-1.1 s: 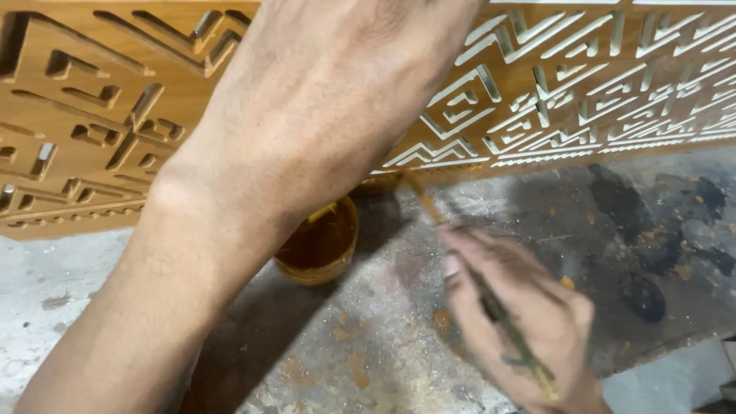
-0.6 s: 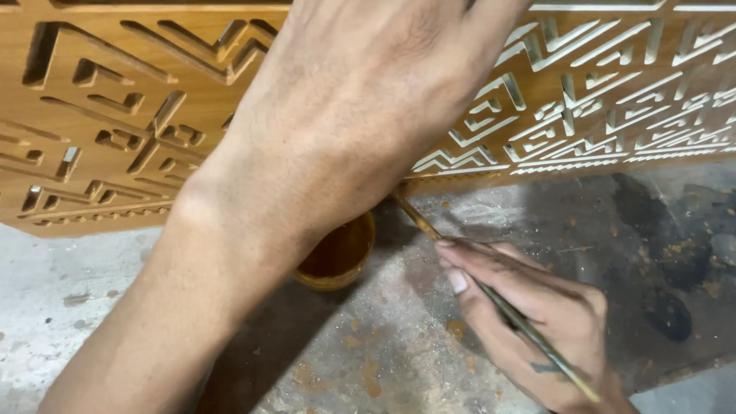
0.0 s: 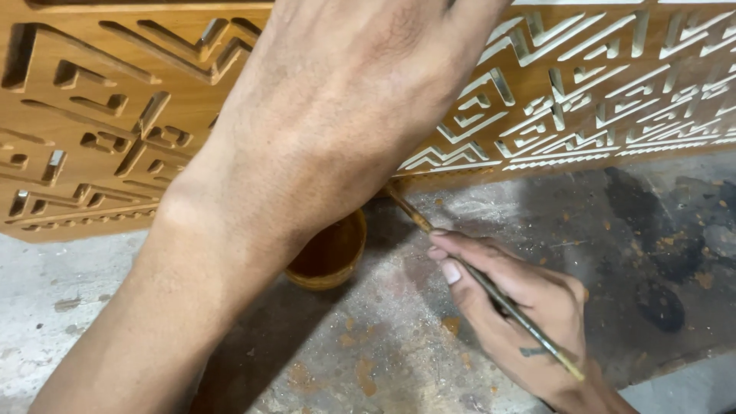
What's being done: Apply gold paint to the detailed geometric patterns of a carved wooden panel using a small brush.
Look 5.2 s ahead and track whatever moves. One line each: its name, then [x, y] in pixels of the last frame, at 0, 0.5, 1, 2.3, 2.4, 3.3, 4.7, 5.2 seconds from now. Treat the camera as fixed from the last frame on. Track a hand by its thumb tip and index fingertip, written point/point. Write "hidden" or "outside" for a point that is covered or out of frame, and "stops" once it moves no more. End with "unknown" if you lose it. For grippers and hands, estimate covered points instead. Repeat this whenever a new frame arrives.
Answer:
thin paintbrush: [483, 282] [515, 289] [501, 271] [513, 286] [493, 289] [462, 292] [474, 291] [507, 281]
left hand: [380, 37]/outside [392, 36]/outside [397, 46]/outside [388, 45]/outside [387, 32]/outside [409, 37]/outside unknown
right hand: [456, 268]/[453, 240] [527, 312]/[507, 294] [416, 256]/[413, 254] [481, 265]/[479, 234] [462, 275]/[458, 245] [445, 284]/[454, 247] [448, 270]/[444, 253] [485, 264]/[484, 265]

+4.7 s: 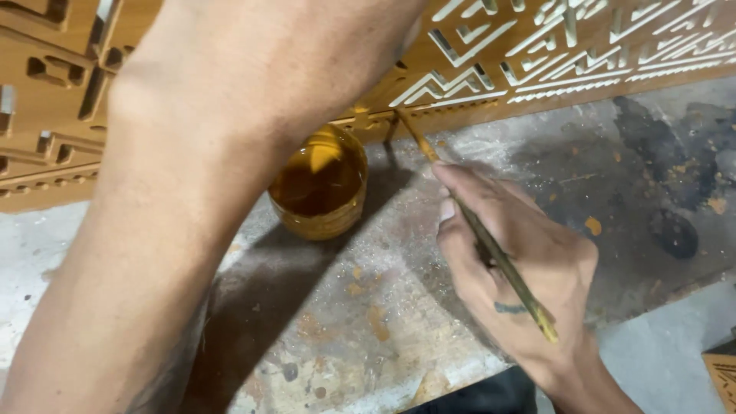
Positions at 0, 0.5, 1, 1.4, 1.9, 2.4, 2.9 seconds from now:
thin paintbrush: [475, 225] [510, 212] [518, 186] [484, 159] [521, 181] [582, 182] [603, 184]
right hand: [446, 206]/[442, 188] [485, 196]/[485, 199] [574, 145]/[536, 156] [411, 181]/[396, 171] [549, 167]/[524, 171] [592, 180]/[587, 163] [562, 166]/[561, 143]

